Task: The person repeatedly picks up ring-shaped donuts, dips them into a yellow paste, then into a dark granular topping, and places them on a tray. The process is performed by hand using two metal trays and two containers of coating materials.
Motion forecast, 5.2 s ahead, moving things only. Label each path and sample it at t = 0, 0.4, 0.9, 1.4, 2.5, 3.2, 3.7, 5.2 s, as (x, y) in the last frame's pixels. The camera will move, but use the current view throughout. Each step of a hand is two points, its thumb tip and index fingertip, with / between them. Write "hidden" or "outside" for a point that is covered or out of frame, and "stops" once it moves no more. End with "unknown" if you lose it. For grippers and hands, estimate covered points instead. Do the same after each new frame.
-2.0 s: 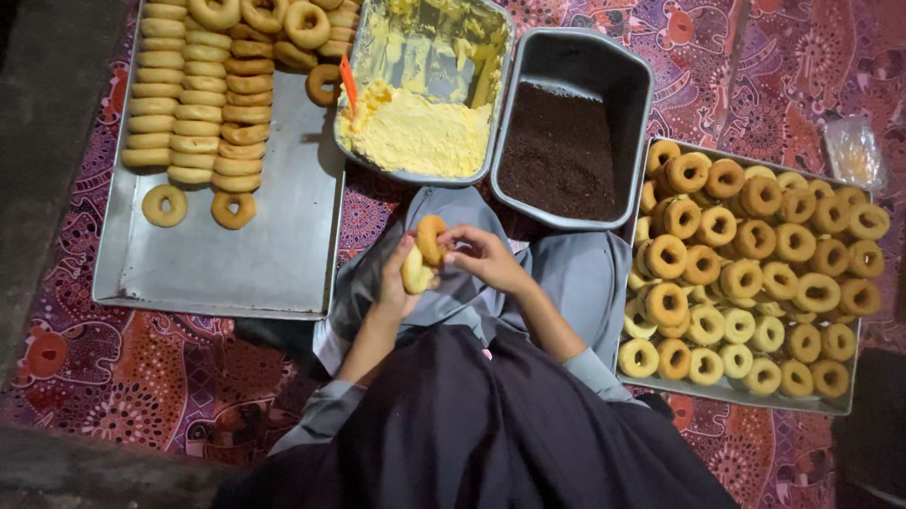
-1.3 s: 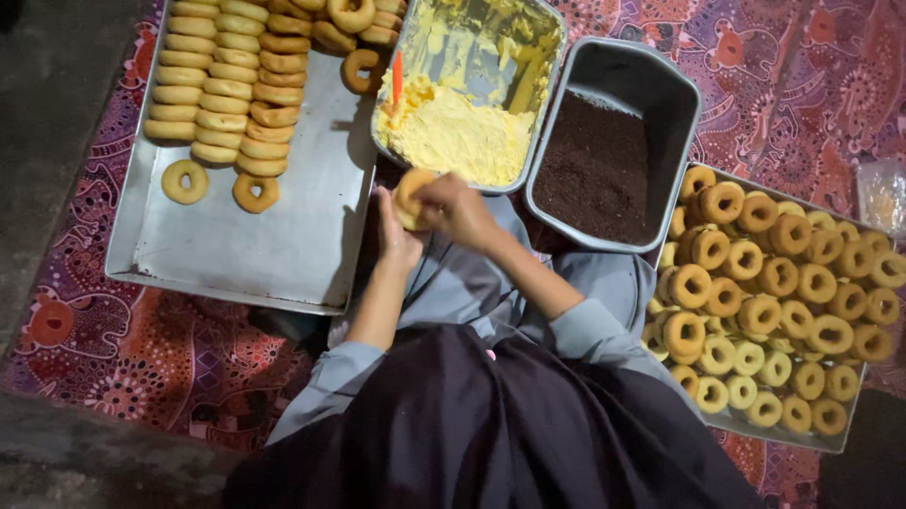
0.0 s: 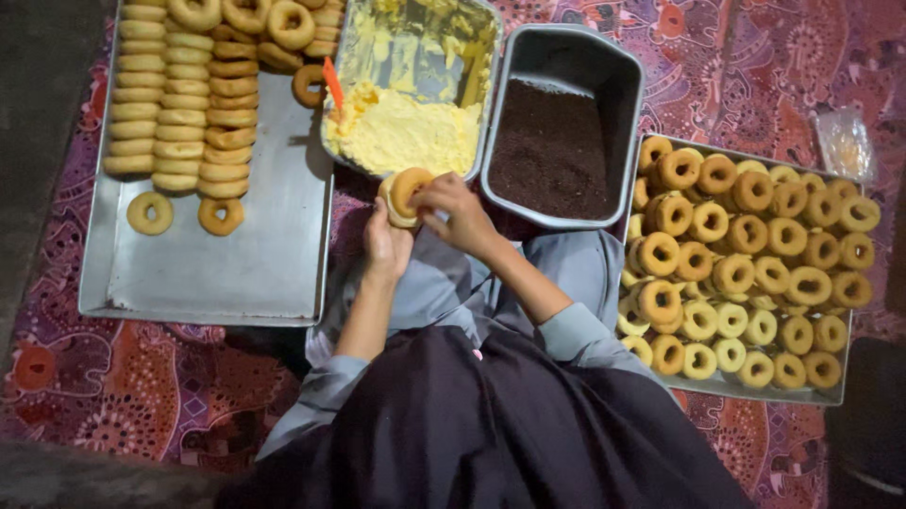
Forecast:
pale ring donut: (395, 205) (502, 193) (523, 171) (574, 196) (646, 356) hidden hidden hidden
golden ring donut: (412, 191) (546, 167) (584, 183) (585, 181) (656, 347) stops
pale ring donut: (150, 213) (150, 213) (150, 213) (150, 213) (150, 213) (178, 201) (207, 213) (378, 173)
golden ring donut: (221, 215) (221, 215) (221, 215) (221, 215) (221, 215) (240, 211) (250, 215) (370, 216)
left hand: (376, 199)/(404, 183) (485, 180)/(500, 175) (515, 166)/(517, 178) (552, 178)/(563, 183) (251, 241)/(230, 236) (238, 214)/(207, 210) (242, 207)/(221, 198) (336, 208)/(361, 196)
right hand: (427, 215)/(417, 201) (540, 186)/(543, 172) (594, 191)/(600, 174) (607, 188)/(605, 175) (679, 342)/(726, 348) (601, 272)/(636, 263) (587, 275)/(618, 263) (392, 200)/(381, 186)

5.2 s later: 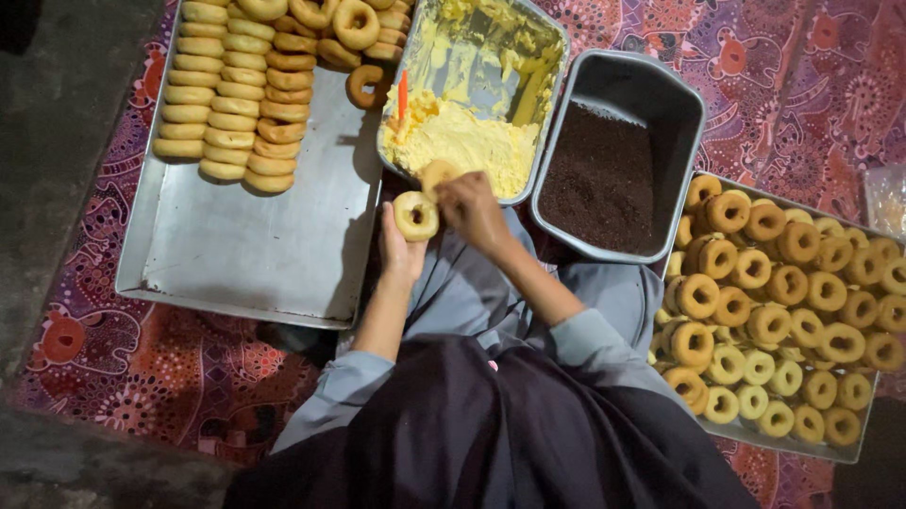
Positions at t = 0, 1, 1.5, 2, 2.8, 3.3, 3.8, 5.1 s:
metal tray of plain donuts: (262, 148) (262, 148) (262, 148) (262, 148) (262, 148) (274, 126) (274, 122) (241, 198)
pale ring donut: (440, 178) (478, 194) (484, 180) (621, 215) (668, 241) (747, 353) (726, 343) (726, 343)
golden ring donut: (415, 216) (435, 210) (448, 210) (588, 207) (645, 233) (725, 347) hidden hidden
golden ring donut: (268, 181) (268, 181) (268, 181) (268, 181) (268, 181) (268, 181) (268, 181) (371, 240)
golden ring donut: (270, 165) (270, 165) (270, 165) (270, 165) (270, 165) (270, 165) (270, 165) (355, 251)
left hand: (384, 206)/(409, 196) (408, 208)/(431, 194) (426, 209)/(445, 195) (580, 225)/(580, 202) (612, 223)/(608, 213) (369, 276)/(339, 253) (355, 291)/(333, 305) (370, 241)/(342, 240)
right hand: (448, 206)/(441, 191) (475, 224)/(472, 206) (487, 208)/(484, 195) (630, 224)/(632, 215) (681, 254)/(676, 234) (756, 358)/(749, 353) (759, 357)/(772, 370) (503, 275)/(503, 248)

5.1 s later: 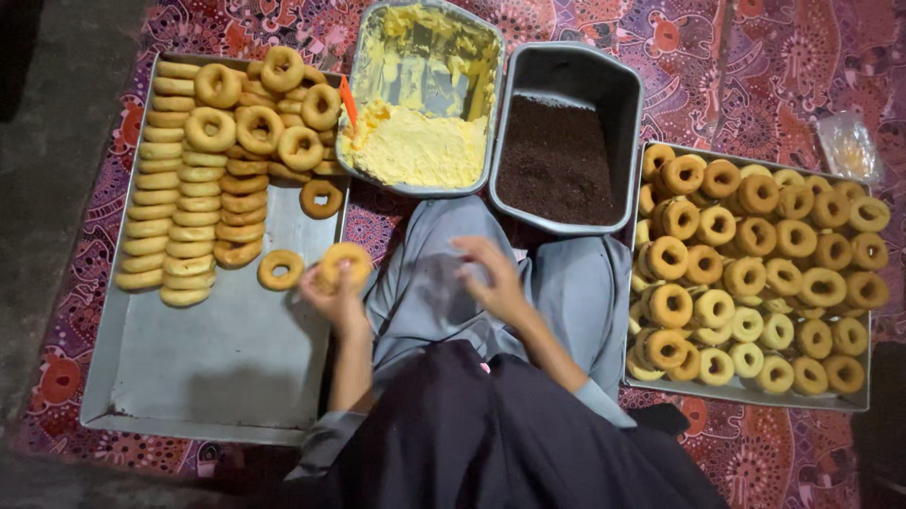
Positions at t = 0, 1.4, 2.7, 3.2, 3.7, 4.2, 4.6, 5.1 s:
golden ring donut: (345, 264) (412, 165) (490, 192) (583, 193) (559, 168) (745, 332) (704, 338) (697, 335)
golden ring donut: (333, 277) (380, 218) (466, 211) (539, 177) (547, 182) (732, 338) hidden hidden
light golden ring donut: (280, 269) (280, 269) (280, 269) (280, 269) (280, 269) (280, 269) (280, 269) (337, 264)
left hand: (343, 264)/(318, 268) (351, 220)/(373, 205) (444, 201)/(470, 191) (539, 187)/(531, 181) (528, 172)/(545, 167) (401, 193)/(400, 185) (263, 278)/(256, 301) (311, 200)/(301, 212)
right hand: (462, 270)/(457, 244) (408, 177)/(405, 168) (497, 215)/(499, 196) (603, 197)/(590, 185) (572, 179)/(596, 157) (750, 339)/(754, 332) (706, 335)/(706, 336) (720, 337)/(749, 339)

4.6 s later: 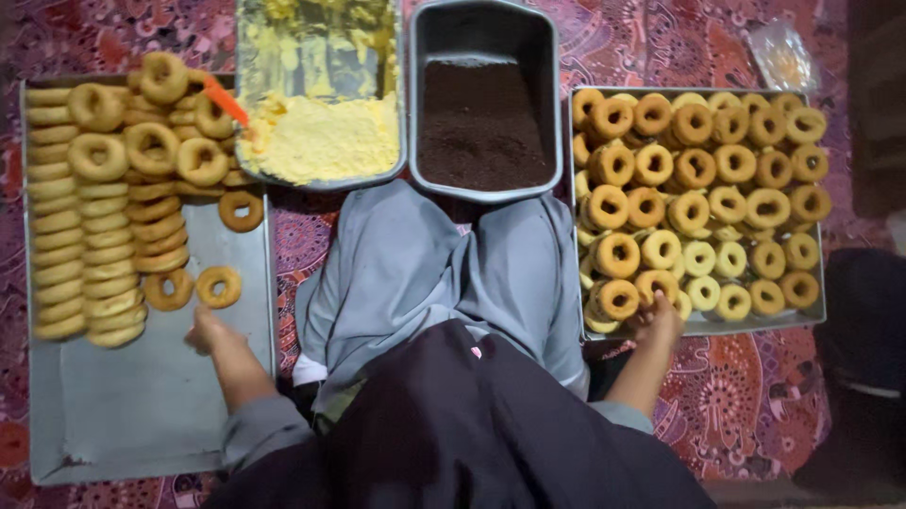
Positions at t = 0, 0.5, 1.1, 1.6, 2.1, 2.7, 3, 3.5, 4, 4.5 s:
light golden ring donut: (218, 286) (273, 273) (351, 255) (307, 249) (305, 240) (317, 212) (323, 212) (315, 215) (308, 213) (379, 200)
brown ring donut: (241, 209) (237, 205) (387, 236) (329, 240) (351, 128) (347, 150) (334, 149) (317, 193) (317, 189) (410, 166)
left hand: (200, 298)/(200, 322) (236, 208)/(230, 222) (348, 254)/(334, 230) (279, 248)/(319, 225) (273, 238)/(307, 221) (291, 214)/(310, 199) (293, 213)/(320, 194) (295, 215)/(314, 195) (292, 213)/(311, 191) (356, 198)/(378, 183)
right hand: (659, 284)/(660, 284) (670, 285)/(697, 283) (385, 243)/(385, 209) (336, 266)/(325, 240) (361, 149)/(343, 132) (348, 172)/(336, 155) (335, 174)/(323, 164) (335, 222)/(321, 205) (340, 210)/(328, 192) (407, 192)/(402, 173)

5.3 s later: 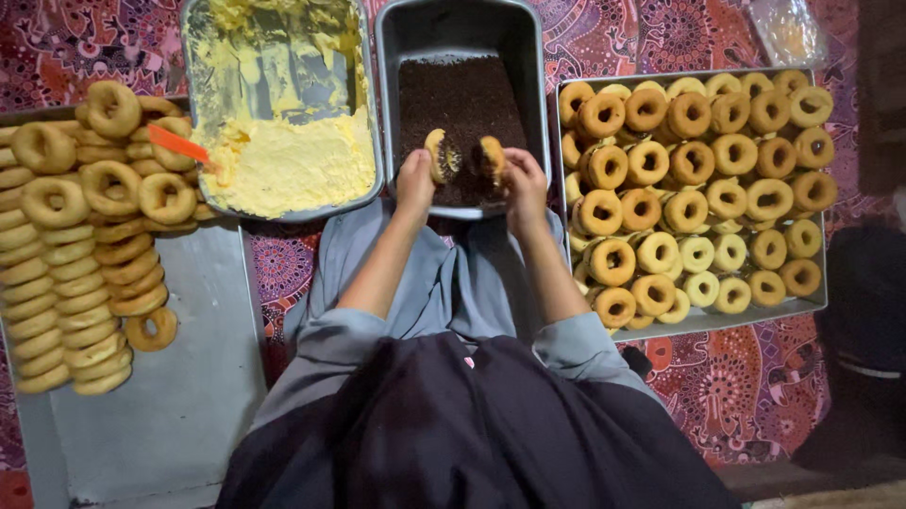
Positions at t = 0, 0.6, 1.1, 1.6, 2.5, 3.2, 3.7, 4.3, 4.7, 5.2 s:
light golden ring donut: (440, 156) (565, 178) hidden hidden hidden hidden hidden hidden hidden hidden
brown ring donut: (490, 161) (583, 169) (695, 245) (675, 248) stops
light golden ring donut: (167, 198) (167, 198) (167, 198) (145, 191) (235, 250) (261, 264) (238, 238) (239, 246) (245, 255) (263, 256)
large golden ring donut: (110, 188) (110, 188) (110, 188) (110, 188) (251, 233) (236, 211) (214, 194) (208, 220) (210, 247) (263, 245)
left hand: (426, 153)/(437, 161) (462, 165)/(455, 148) (200, 282)/(189, 276) (142, 208)/(153, 218) (260, 248)/(233, 246) (241, 266)/(265, 249) (213, 244)/(245, 219) (227, 243)/(246, 220) (232, 250)/(251, 225) (252, 257)/(274, 233)
right hand: (506, 168)/(503, 148) (596, 186)/(590, 174) (708, 243)/(704, 240) (706, 251)/(722, 256) (372, 245)/(367, 226) (257, 238)/(247, 223) (246, 219)/(222, 203) (250, 228)/(227, 215) (261, 258)/(232, 243) (301, 271)/(269, 256)

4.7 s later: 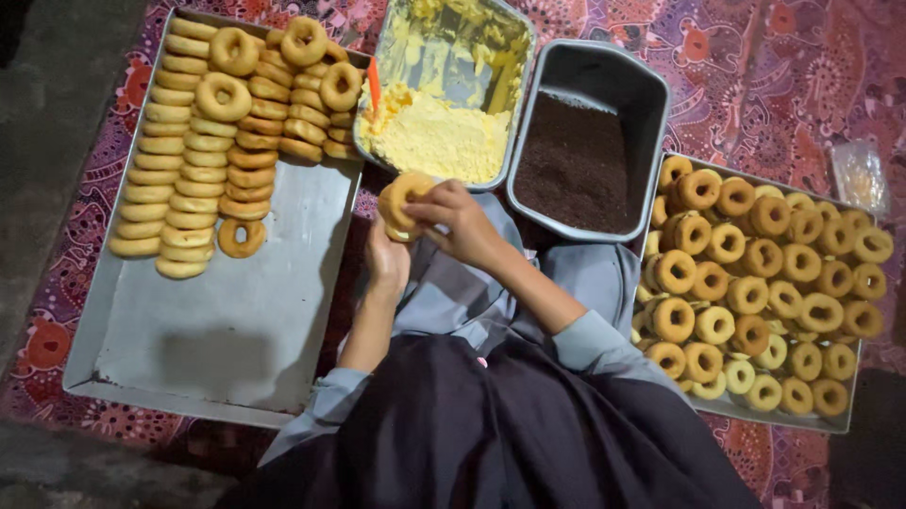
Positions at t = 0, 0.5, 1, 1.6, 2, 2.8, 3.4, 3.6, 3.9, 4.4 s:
light golden ring donut: (398, 219) (421, 224) (560, 199) (575, 199) (651, 231) hidden hidden hidden hidden hidden
large golden ring donut: (408, 199) (460, 212) (595, 205) (592, 187) (679, 236) (748, 378) stops
golden brown ring donut: (300, 150) (300, 150) (300, 150) (300, 150) (300, 150) (300, 150) (303, 162) (340, 201) (453, 242) (416, 150)
golden ring donut: hidden hidden hidden hidden hidden hidden hidden (321, 224) (430, 255) (385, 226)
left hand: (375, 212)/(397, 196) (398, 223)/(420, 209) (550, 213)/(544, 205) (544, 187)/(565, 186) (595, 202)/(592, 196) (359, 202)/(355, 197) (312, 172)/(293, 181) (345, 211)/(318, 214) (432, 244)/(418, 231) (356, 209)/(377, 209)
right hand: (427, 225)/(414, 203) (460, 248)/(447, 225) (599, 208)/(598, 200) (600, 212)/(614, 192) (681, 247)/(673, 237) (750, 377)/(766, 396) (700, 284)/(723, 280) (563, 262)/(573, 237) (461, 247)/(461, 227) (413, 181)/(413, 161)

